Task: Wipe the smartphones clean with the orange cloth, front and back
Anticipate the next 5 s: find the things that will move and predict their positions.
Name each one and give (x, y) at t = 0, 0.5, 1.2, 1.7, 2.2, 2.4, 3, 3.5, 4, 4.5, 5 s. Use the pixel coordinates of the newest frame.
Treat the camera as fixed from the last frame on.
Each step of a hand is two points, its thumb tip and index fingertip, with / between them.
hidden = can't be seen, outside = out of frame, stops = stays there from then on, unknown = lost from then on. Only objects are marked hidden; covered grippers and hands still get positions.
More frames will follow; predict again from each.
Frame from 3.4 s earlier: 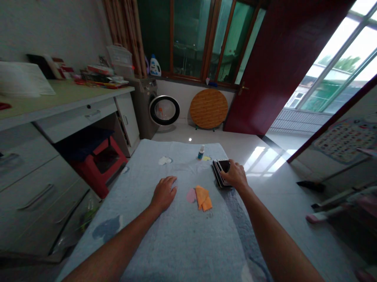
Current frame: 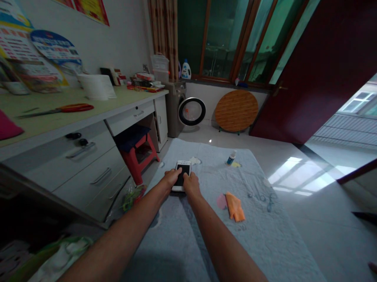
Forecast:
small white smartphone: hidden (182, 177) (181, 175) (181, 175) (182, 175) (182, 174) (182, 175) (184, 173) (200, 173) (214, 189) (217, 194)
orange cloth: (235, 207) (235, 207) (235, 207) (235, 207) (235, 207) (235, 207) (230, 197) stops

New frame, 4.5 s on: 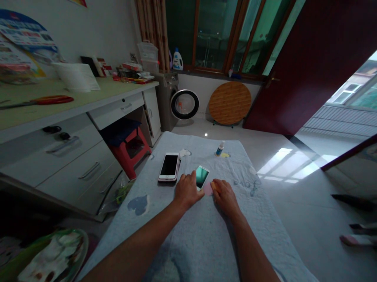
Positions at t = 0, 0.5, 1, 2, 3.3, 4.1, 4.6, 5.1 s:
orange cloth: (214, 187) (215, 185) (203, 182) (202, 168) (208, 176) (210, 176) (201, 167) (208, 169)
left hand: (201, 189)/(197, 174) (204, 197)/(200, 177) stops
right hand: (215, 188)/(212, 181) (214, 185)/(215, 183) (208, 186)/(203, 184) (205, 169)/(203, 168) (211, 178)/(207, 177) (212, 176)/(209, 175) (203, 167)/(202, 168) (209, 168)/(208, 167)

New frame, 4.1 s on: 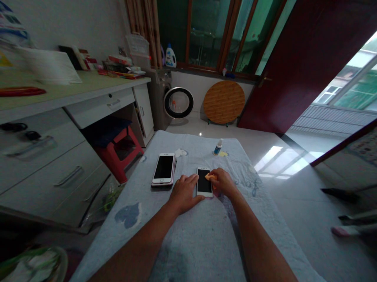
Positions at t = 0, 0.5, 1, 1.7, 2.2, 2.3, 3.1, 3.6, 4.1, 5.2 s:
orange cloth: (210, 177) (200, 168) (208, 169) (209, 194) (208, 173) (206, 170) (197, 191) (206, 193) (203, 173) (207, 179)
right hand: (211, 177)/(208, 176) (202, 168)/(200, 168) (208, 168)/(206, 167) (212, 197)/(208, 196) (209, 173)/(207, 172) (208, 169)/(205, 168) (201, 193)/(196, 193) (209, 194)/(204, 195) (206, 172)/(203, 171) (210, 180)/(206, 179)

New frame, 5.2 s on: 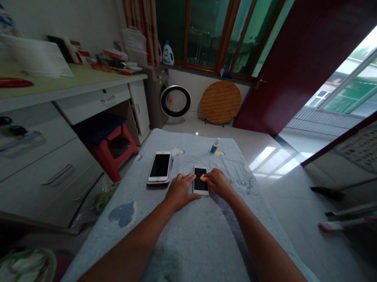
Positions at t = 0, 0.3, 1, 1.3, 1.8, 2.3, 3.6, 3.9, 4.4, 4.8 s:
orange cloth: (204, 178) (199, 168) (199, 191) (203, 192) (202, 191) (205, 174) (198, 189) (198, 178) (199, 166) (197, 164)
right hand: (206, 179)/(203, 178) (201, 168)/(198, 167) (204, 193)/(199, 194) (207, 193)/(202, 193) (206, 192)/(201, 193) (207, 175)/(204, 174) (201, 191)/(196, 191) (202, 179)/(197, 178) (201, 165)/(199, 164) (196, 164)/(198, 164)

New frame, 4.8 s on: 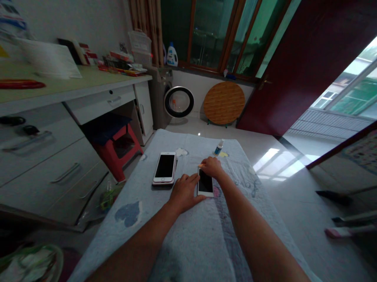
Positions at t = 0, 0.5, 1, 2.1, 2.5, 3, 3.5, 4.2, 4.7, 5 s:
orange cloth: (201, 165) (214, 173) (216, 195) (199, 166) (197, 167) hidden hidden (217, 197) (213, 197) (202, 196)
left hand: (205, 198)/(202, 178) (205, 197)/(202, 177) (206, 197)/(203, 178) (205, 198)/(205, 182) (205, 198)/(204, 182) (204, 196)/(195, 169) (200, 194)/(201, 169) (200, 199)/(207, 183) (201, 191)/(206, 183) (201, 191)/(207, 183)
right hand: (200, 165)/(202, 165) (213, 173)/(212, 177) (216, 195)/(214, 198) (199, 165)/(200, 166) (198, 166)/(197, 166) (198, 180)/(197, 181) (197, 194)/(196, 195) (219, 196)/(216, 199) (214, 196)/(214, 197) (203, 195)/(204, 197)

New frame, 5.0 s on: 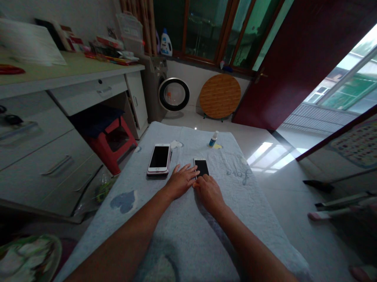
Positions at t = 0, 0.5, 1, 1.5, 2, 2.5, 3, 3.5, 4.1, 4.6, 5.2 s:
orange cloth: (196, 185) (216, 182) (210, 176) (209, 177) (208, 178) (212, 171) (211, 170) (206, 174) (206, 173) (202, 159) (203, 160)
left hand: (195, 180)/(201, 173) (194, 180)/(200, 174) (202, 188)/(199, 172) (201, 187)/(199, 170) (193, 178)/(198, 165) (202, 188)/(197, 166) (199, 190)/(197, 177) (201, 190)/(202, 176) stops
right hand: (197, 184)/(197, 186) (218, 179)/(218, 182) (211, 172)/(211, 175) (209, 171)/(207, 173) (208, 172)/(206, 172) (211, 170)/(212, 169) (212, 168)/(210, 169) (208, 175)/(205, 174) (209, 174)/(205, 173) (203, 159)/(202, 160) (205, 159)/(201, 160)

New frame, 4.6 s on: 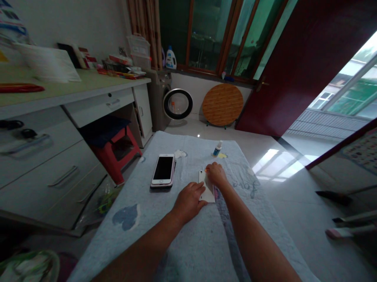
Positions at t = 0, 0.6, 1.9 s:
orange cloth: (207, 169) (207, 170) (213, 177)
right hand: (208, 169)/(206, 170) (209, 170)/(206, 170) (215, 175)/(213, 175)

